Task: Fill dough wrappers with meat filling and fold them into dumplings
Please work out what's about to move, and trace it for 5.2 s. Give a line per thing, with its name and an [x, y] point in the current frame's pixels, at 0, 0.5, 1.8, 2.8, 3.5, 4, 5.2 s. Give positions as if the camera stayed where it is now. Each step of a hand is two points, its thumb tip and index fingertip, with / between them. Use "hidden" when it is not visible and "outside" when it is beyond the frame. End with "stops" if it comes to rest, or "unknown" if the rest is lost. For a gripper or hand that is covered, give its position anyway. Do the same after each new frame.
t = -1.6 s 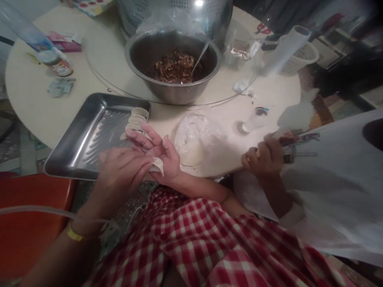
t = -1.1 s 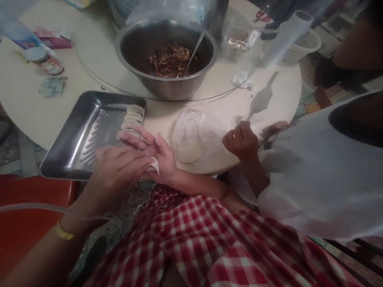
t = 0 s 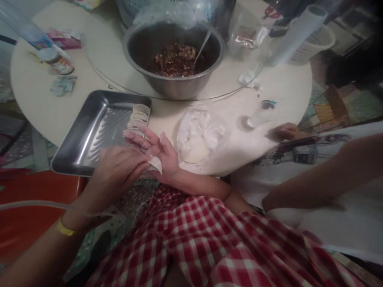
folded dumpling: [156, 163] [117, 148] [130, 143] stops
left hand: [146, 164]/[149, 162] [105, 149]/[112, 149] [122, 146]/[118, 146] [125, 140]/[122, 145] [120, 137]/[120, 139] [146, 138]/[144, 133] [190, 144]/[191, 142]
right hand: [160, 132]/[131, 126] [203, 126]/[180, 116] [211, 125]/[191, 115] [209, 127]/[190, 116] [208, 128]/[190, 118] [228, 130]/[223, 122] [195, 143]/[194, 142]

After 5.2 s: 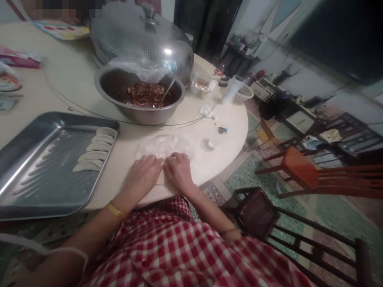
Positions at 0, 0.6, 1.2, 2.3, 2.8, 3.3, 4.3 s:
round dough wrapper: hidden hidden hidden hidden [159, 173] [160, 171] [166, 165]
right hand: [165, 164]/[164, 164] [166, 162]/[165, 162] [165, 166]/[164, 166] [166, 162]/[165, 162] [168, 160]/[166, 165] [162, 172]/[161, 174] [162, 159]/[165, 164]

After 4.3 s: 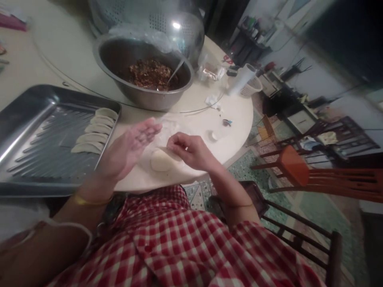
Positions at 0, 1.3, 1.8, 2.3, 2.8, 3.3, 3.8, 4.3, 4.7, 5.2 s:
round dough wrapper: [171, 153] [146, 121] [144, 115] [145, 122] [147, 125] stops
metal spoon: [175, 73] [172, 74] [157, 77] [137, 51] [133, 60] [139, 57] [138, 61] [147, 66] [140, 66] [141, 77]
left hand: [129, 126]/[153, 119] [134, 116]/[145, 102] [131, 112]/[135, 95] [130, 118]/[143, 104] [131, 119]/[145, 108] [133, 119]/[144, 108] stops
right hand: [167, 146]/[170, 152] [183, 58]/[181, 65] [167, 59]/[166, 65] [133, 34]/[134, 46] [131, 45]/[133, 56] [134, 44]/[133, 54] [137, 52]/[135, 59] [149, 59]/[148, 65] [140, 54]/[138, 60] [145, 65]/[143, 68]

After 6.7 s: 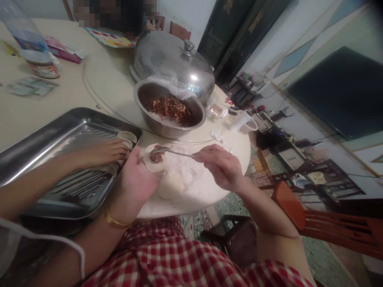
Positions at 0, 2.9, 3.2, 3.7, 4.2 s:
round dough wrapper: [156, 158] [155, 170] [183, 179] [190, 182] [187, 182]
metal spoon: [180, 154] [184, 111] stops
left hand: [142, 149]/[159, 143] [140, 154]/[156, 149] [178, 162]/[184, 157] [185, 166]/[190, 163] [180, 164]/[188, 157]
right hand: [206, 163]/[191, 163] [236, 122]/[230, 120] [236, 158]/[230, 158] [230, 157]/[223, 159] [196, 182]/[189, 168]

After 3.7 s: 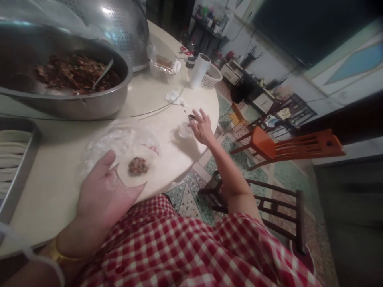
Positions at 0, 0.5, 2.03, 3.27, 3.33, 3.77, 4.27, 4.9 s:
round dough wrapper: [138, 167] [128, 169] hidden [115, 160] [115, 160] [118, 159] [125, 158] [134, 167]
left hand: [117, 152]/[134, 144] [99, 153]/[121, 138] unknown
right hand: [189, 121]/[185, 126] [143, 164]/[129, 151] [189, 122]/[186, 128] [128, 208]/[114, 181] [126, 209]/[113, 182] [155, 179]/[142, 156] [190, 124]/[186, 127] [133, 163]/[126, 152]

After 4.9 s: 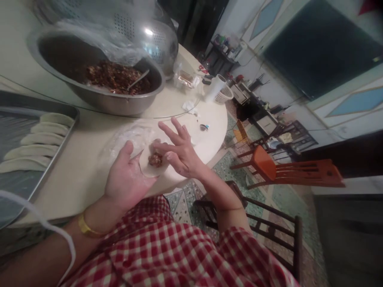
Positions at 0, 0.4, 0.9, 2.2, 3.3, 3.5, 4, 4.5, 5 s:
round dough wrapper: [154, 161] [141, 154] [138, 153] [135, 155] [146, 165] [147, 165] [150, 165] [154, 167] [154, 171]
left hand: [134, 143]/[156, 136] [123, 140]/[150, 135] [115, 136]/[146, 135] [96, 137]/[130, 130] [134, 150]/[154, 150] [140, 153]/[156, 150] [155, 160]/[154, 155] [154, 155]/[161, 156] [155, 159]/[166, 165]
right hand: [158, 156]/[150, 147] [132, 180]/[128, 158] [118, 198]/[121, 162] [148, 181]/[122, 173] [153, 180]/[146, 178] [153, 181]/[144, 181] [150, 178]/[145, 176] [149, 175]/[149, 171] [154, 171]/[153, 166]

